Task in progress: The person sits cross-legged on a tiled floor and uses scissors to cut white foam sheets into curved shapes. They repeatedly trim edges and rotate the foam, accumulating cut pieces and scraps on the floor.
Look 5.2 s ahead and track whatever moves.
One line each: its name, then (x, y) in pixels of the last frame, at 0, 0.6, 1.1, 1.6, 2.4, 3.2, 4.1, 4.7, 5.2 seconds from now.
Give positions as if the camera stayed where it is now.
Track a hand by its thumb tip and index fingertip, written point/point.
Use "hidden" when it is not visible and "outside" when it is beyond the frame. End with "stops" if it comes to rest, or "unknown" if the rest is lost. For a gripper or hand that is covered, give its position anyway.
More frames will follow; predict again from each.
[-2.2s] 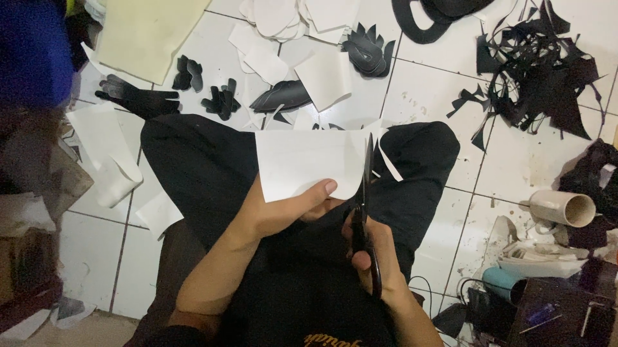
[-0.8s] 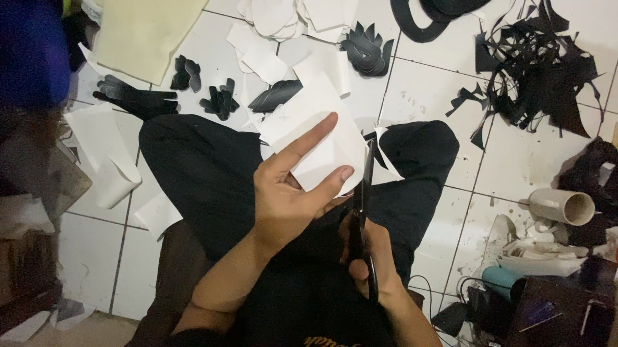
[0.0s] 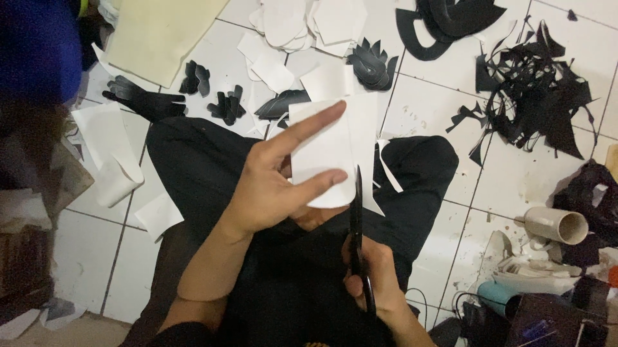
large black scissors: (357, 237) (355, 234) (362, 236) (354, 231) (407, 208) (390, 163) (409, 186) (372, 211) (379, 212)
small white foam piece: (324, 154) (324, 169) (335, 194) (329, 196) (281, 66) stops
white foam sheet with traced outlines: (328, 80) (328, 80) (328, 80) (328, 80) (328, 80) (328, 80) (353, 71) (323, 103) (326, 125)
left hand: (343, 178)/(337, 111) (342, 195)/(342, 120) (352, 220)/(358, 147) (345, 217)/(349, 149) (320, 159)/(321, 130) (314, 163)/(310, 159) (338, 71)/(341, 54) (347, 160)/(331, 126) (356, 181)/(351, 159)
right hand: (359, 283)/(353, 270) (348, 274)/(353, 266) (364, 276)/(343, 256) (339, 250)/(336, 247) (393, 220)/(388, 232) (383, 175)/(397, 170) (390, 204)/(388, 192) (357, 246)/(354, 208) (367, 263)/(355, 220)

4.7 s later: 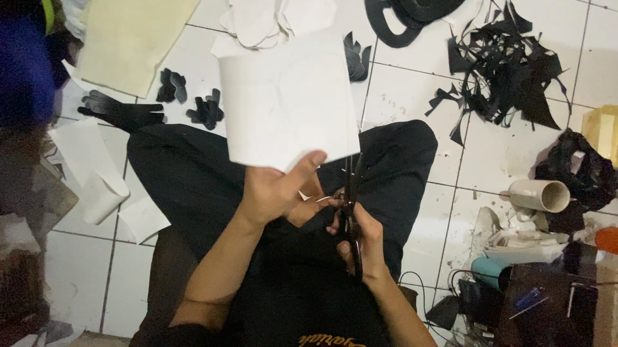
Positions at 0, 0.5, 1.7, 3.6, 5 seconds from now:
large black scissors: (351, 207) (355, 208) (360, 217) (362, 217) (359, 231)
white foam sheet with traced outlines: (288, 104) (294, 126) (314, 153) (313, 166) (299, 143)
left hand: (316, 160)/(297, 127) (328, 180)/(322, 158) (336, 189)/(331, 159) (353, 181)/(360, 169) (307, 192)/(305, 140)
right hand: (337, 244)/(333, 206) (346, 261)/(335, 218) (360, 255)/(340, 227) (363, 261)/(340, 244) (362, 281)/(358, 266)

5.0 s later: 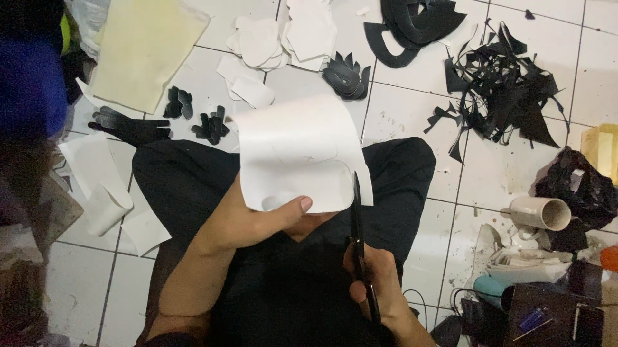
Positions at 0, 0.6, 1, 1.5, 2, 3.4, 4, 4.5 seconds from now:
white foam sheet with traced outlines: (299, 157) (312, 164) (320, 160) (323, 164) (334, 154) (342, 162) (351, 183) (349, 184)
rounded white foam cutout: hidden hidden hidden hidden hidden (306, 163) (314, 189) (312, 189)
left hand: (306, 203)/(306, 154) (309, 215)/(322, 176) (314, 198)/(292, 144) (314, 201)/(316, 145) (301, 155)/(277, 85) (333, 203)/(332, 137) (330, 210)/(331, 141) (330, 210)/(330, 139)
right hand: (359, 291)/(357, 278) (359, 287)/(353, 274) (365, 292)/(350, 274) (371, 291)/(347, 272) (370, 286)/(352, 278) (354, 286)/(344, 272) (349, 293)/(338, 268) (343, 286)/(342, 272)

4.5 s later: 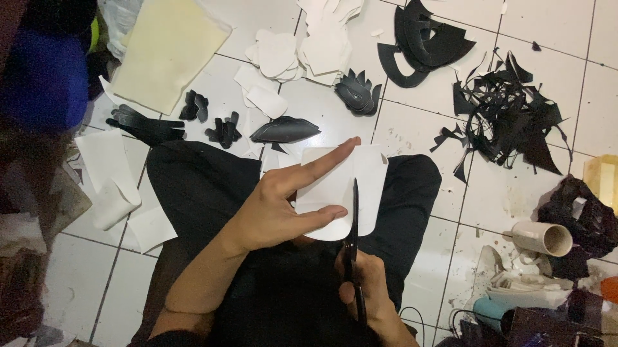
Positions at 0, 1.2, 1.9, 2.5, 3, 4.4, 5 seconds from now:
large black scissors: (352, 249) (376, 220) (375, 217) (380, 204) (359, 240) (341, 253) (349, 250)
white foam sheet with traced outlines: (363, 190) (295, 163) (315, 140) (343, 224) (282, 142) (290, 164) (296, 188)
rounded white foam cutout: (324, 194) (276, 92) stops
left hand: (342, 214)/(348, 146) (300, 164)/(295, 160) (321, 148)/(313, 146) (337, 237)/(347, 218) (297, 150)/(287, 130) (312, 173)/(278, 134) (325, 203)/(307, 177)
right hand: (348, 292)/(346, 280) (369, 232)/(356, 242) (362, 229)/(357, 239) (355, 233)/(365, 199) (354, 271)/(342, 238) (336, 289)/(339, 270) (337, 288)/(336, 272)

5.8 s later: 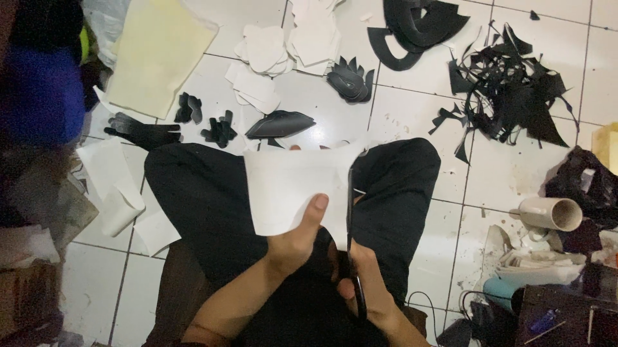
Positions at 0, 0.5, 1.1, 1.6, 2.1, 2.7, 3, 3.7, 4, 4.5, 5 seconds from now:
large black scissors: (349, 246) (353, 239) (422, 182) (354, 232) (348, 248) (349, 246) (349, 243) (351, 244) (351, 243) (355, 241) (356, 238)
white foam sheet with traced outlines: (297, 191) (303, 193) (318, 190) (288, 147) (307, 166) (307, 167) (307, 168) (312, 187) (313, 195) (317, 206) (324, 217)
left hand: (322, 198)/(292, 157) (327, 202)/(299, 158) (326, 205)/(294, 146) (306, 177)/(288, 119) (325, 194)/(313, 141) (325, 197)/(314, 140) (323, 195)/(311, 136) (327, 204)/(313, 149) (329, 210)/(320, 154) (329, 210)/(296, 136) (330, 192)/(328, 173)
right hand: (350, 285)/(333, 255) (337, 266)/(337, 260) (351, 207)/(366, 198) (355, 272)/(332, 233) (354, 293)/(334, 258) (344, 285)/(345, 272) (346, 286)/(346, 271) (344, 283)/(344, 271) (346, 282)/(344, 268) (348, 282)/(347, 269) (352, 277)/(338, 257)

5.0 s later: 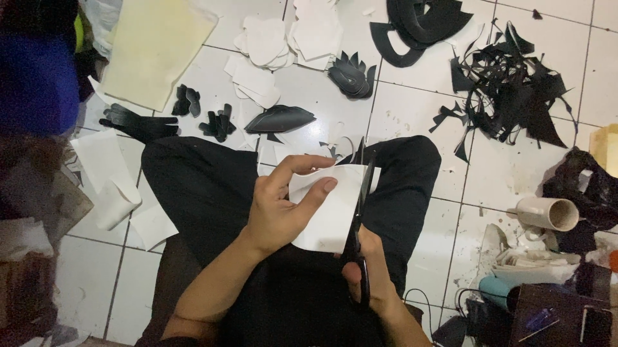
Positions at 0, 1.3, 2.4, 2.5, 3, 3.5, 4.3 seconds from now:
white foam sheet with traced outlines: (324, 207) (297, 178) (289, 191) (289, 188) (287, 179) (301, 186) (299, 165)
left hand: (331, 182)/(329, 163) (295, 130)/(323, 153) (336, 200)/(333, 180) (334, 198)/(335, 180) (324, 197)/(319, 160) (337, 207)/(338, 150) (334, 185)/(326, 145)
right hand: (351, 269)/(337, 249) (371, 283)/(346, 264) (353, 279)/(339, 265) (353, 280)/(341, 269) (355, 279)/(346, 266) (364, 277)/(344, 259) (364, 277)/(347, 260)

